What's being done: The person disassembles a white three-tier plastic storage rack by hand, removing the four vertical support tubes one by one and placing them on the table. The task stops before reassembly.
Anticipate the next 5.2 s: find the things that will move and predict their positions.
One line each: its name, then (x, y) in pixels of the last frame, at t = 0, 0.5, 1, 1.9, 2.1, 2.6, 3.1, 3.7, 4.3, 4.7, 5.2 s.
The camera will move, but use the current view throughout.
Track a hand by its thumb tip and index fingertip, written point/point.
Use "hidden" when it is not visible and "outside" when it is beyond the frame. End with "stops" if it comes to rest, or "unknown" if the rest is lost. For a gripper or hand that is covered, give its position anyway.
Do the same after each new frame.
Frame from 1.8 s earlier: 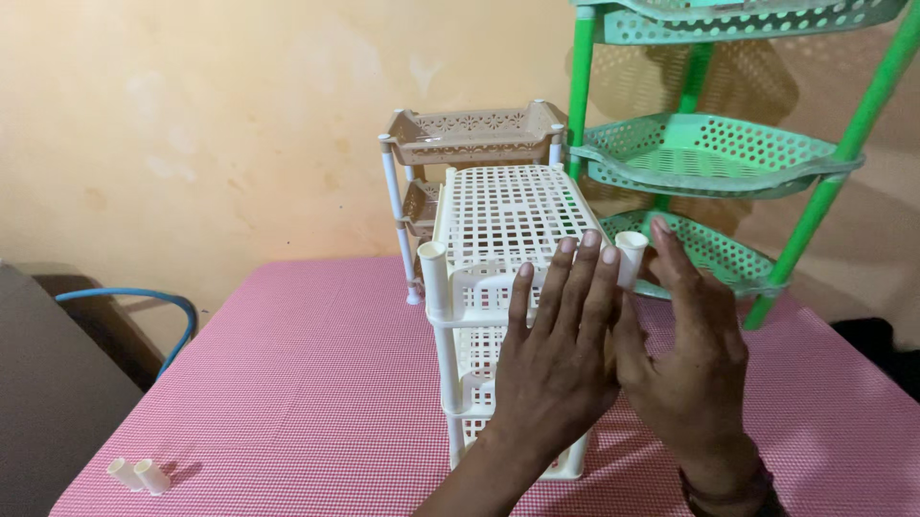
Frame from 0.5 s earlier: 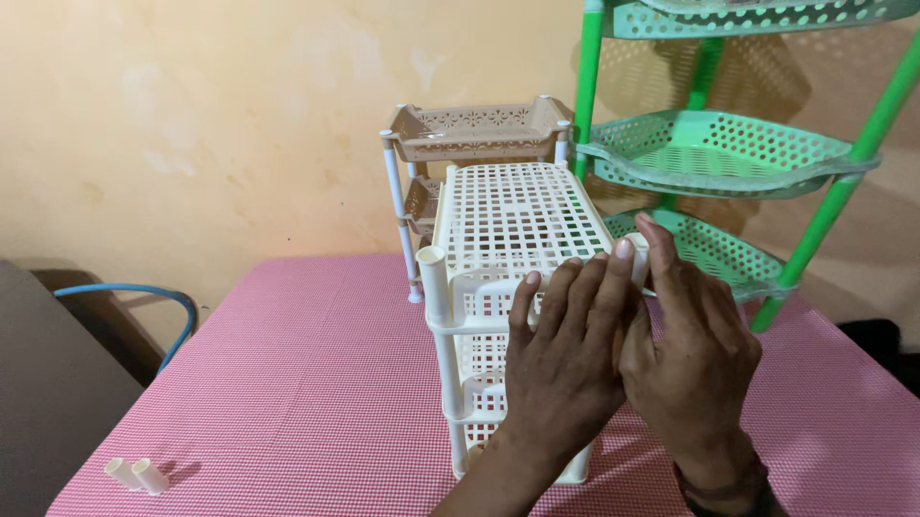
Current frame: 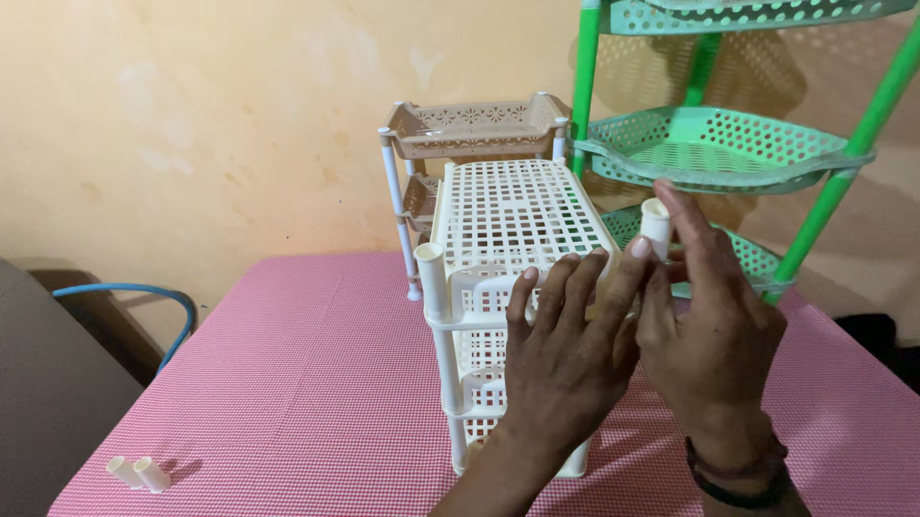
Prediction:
short white plastic tube: (655, 230) (698, 275) (586, 375) (556, 392) (557, 393) (559, 391) (551, 400) (561, 403) (560, 402) stops
left hand: (631, 313)/(628, 249) (641, 335)/(616, 249) (580, 423)/(564, 335) (549, 435)/(539, 347) (550, 440)/(541, 353) (551, 443)/(539, 350) (554, 451)/(538, 362) (556, 453)/(536, 363) (564, 460)/(556, 371) (545, 422)/(536, 358) (549, 425)/(544, 381)
right hand: (645, 260)/(669, 196) (663, 294)/(723, 246) (579, 411)/(613, 323) (572, 446)/(578, 368) (572, 451)/(575, 373) (574, 445)/(581, 377) (569, 456)/(571, 387) (576, 430)/(583, 366) (568, 427)/(575, 354) (574, 423)/(576, 350) (571, 427)/(569, 371)

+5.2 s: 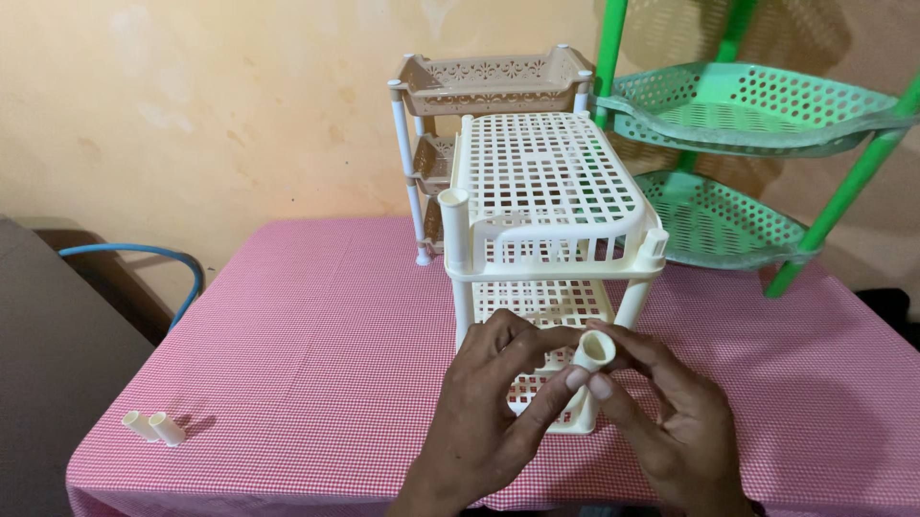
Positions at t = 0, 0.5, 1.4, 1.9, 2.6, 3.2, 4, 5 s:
short white plastic tube: (592, 355) (578, 346) (580, 348) (583, 343) (586, 346) (588, 349) (582, 357) (575, 347)
left hand: (580, 382)/(575, 339) (575, 386)/(577, 342) (578, 389)/(574, 309) (581, 396)/(576, 310) (584, 396)/(573, 309) (578, 402)/(577, 316) (578, 396)/(574, 316) (576, 391)/(565, 315)
right hand: (598, 387)/(597, 332) (588, 403)/(598, 334) (593, 396)/(601, 342) (598, 390)/(609, 319) (596, 393)/(608, 318) (594, 397)/(609, 322) (590, 386)/(592, 336) (592, 385)/(607, 328)

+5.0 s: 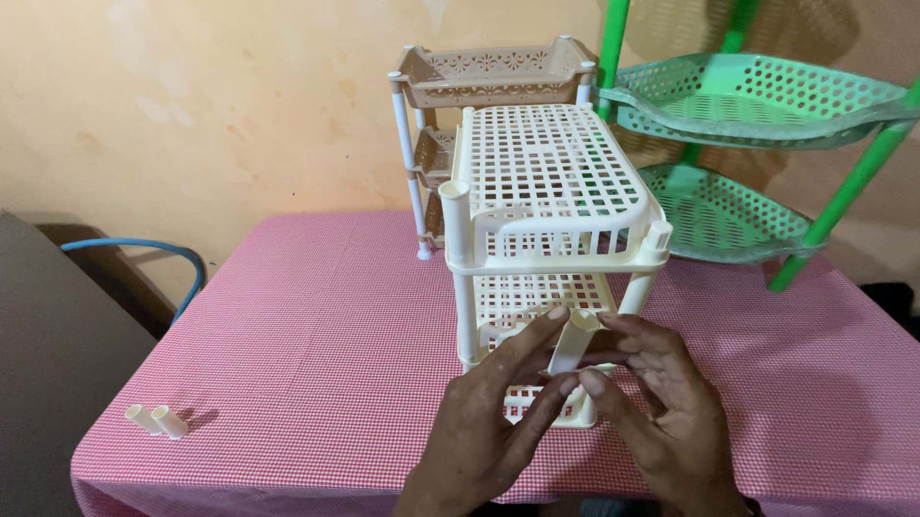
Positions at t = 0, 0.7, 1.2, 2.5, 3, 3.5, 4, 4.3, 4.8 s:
short white plastic tube: (574, 343) (578, 351) (578, 351) (579, 355) (579, 352) (582, 350) (558, 365) (502, 388) (333, 425)
left hand: (574, 388)/(563, 311) (569, 385)/(549, 313) (569, 387)/(564, 323) (576, 380)/(571, 333) (592, 403)/(555, 306) (578, 380)/(571, 319) (552, 398)/(546, 352) (490, 427)/(487, 375) (322, 474)/(306, 419)
right hand: (591, 382)/(605, 325) (596, 386)/(601, 330) (592, 382)/(591, 324) (585, 384)/(584, 332) (613, 369)/(593, 335) (593, 382)/(599, 326) (570, 399)/(571, 340) (524, 421)/(520, 353) (364, 457)/(354, 387)

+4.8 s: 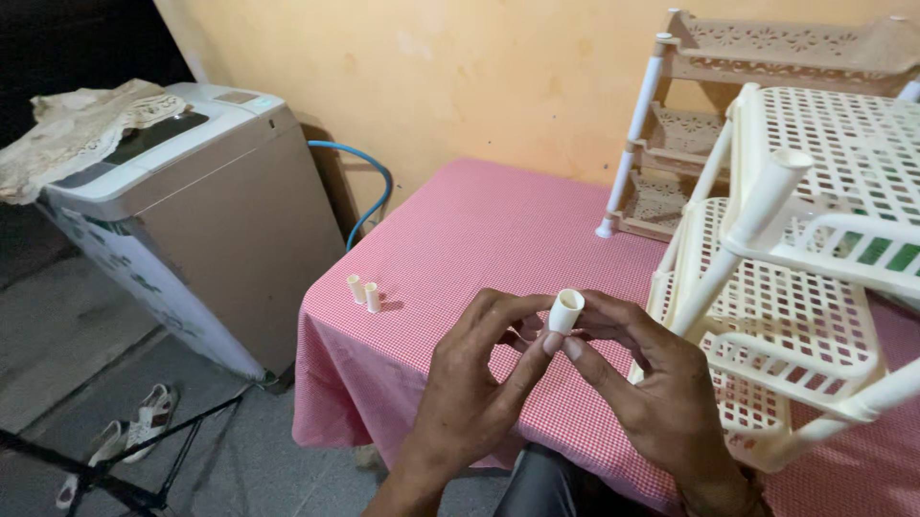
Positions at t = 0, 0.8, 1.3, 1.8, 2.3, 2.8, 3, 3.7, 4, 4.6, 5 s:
short white plastic tube: (563, 314) (381, 280) (367, 291) (368, 297) stops
short white plastic tube: (768, 198) (768, 198) (768, 198) (768, 198) (768, 198) (768, 198) (768, 198) (768, 198) (768, 198) (707, 188) (700, 188)
left hand: (554, 345)/(552, 300) (376, 301)/(371, 274) (366, 306)/(361, 289) (365, 305)/(358, 294) (367, 309)/(361, 301) (358, 290)/(349, 283) (349, 271)/(328, 245) (506, 264)/(478, 208) (591, 267)/(576, 207) (697, 227)/(690, 176) (705, 199)/(695, 192)
right hand: (570, 352)/(574, 296) (391, 306)/(389, 265) (371, 303)/(365, 281) (371, 309)/(369, 294) (373, 311)/(369, 293) (378, 288)/(381, 261) (367, 264)/(367, 222) (533, 269)/(567, 203) (608, 269)/(664, 204) (686, 258)/(739, 198) (678, 252)/(715, 211)

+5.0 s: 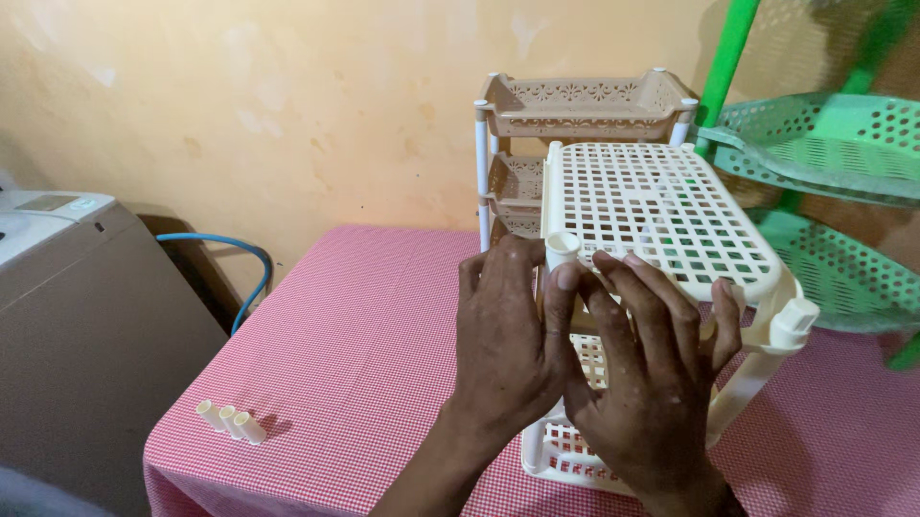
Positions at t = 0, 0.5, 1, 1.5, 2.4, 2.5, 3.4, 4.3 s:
short white plastic tube: (561, 264) (556, 252) (544, 270) (641, 379) (654, 390) (651, 391) (660, 397) (650, 399)
left hand: (568, 275)/(560, 262) (571, 256)/(563, 240) (552, 278)/(540, 259) (635, 383)/(628, 368) (637, 447)/(633, 355) (640, 448)/(639, 358) (636, 431)/(637, 377) (640, 428)/(635, 394)
right hand: (560, 327)/(584, 278) (555, 339)/(587, 266) (560, 343)/(595, 270) (653, 430)/(685, 372) (644, 433)/(666, 360) (640, 433)/(662, 357) (651, 433)/(671, 366) (634, 453)/(653, 393)

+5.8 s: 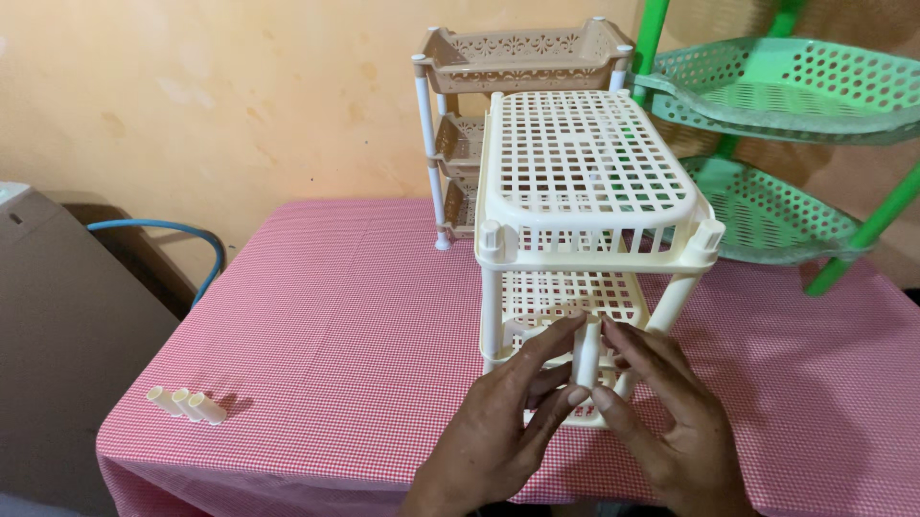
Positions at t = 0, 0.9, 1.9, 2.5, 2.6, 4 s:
short white plastic tube: (586, 352) (591, 358) (587, 362) (587, 353) (588, 359) (601, 365)
left hand: (585, 395)/(582, 311) (595, 391)/(585, 313) (594, 382)/(595, 314) (586, 378)/(574, 320) (591, 384)/(587, 334) (596, 414)/(589, 332)
right hand: (597, 399)/(608, 326) (594, 407)/(610, 333) (582, 419)/(606, 339) (603, 397)/(617, 340) (608, 396)/(616, 342) (611, 393)/(625, 333)

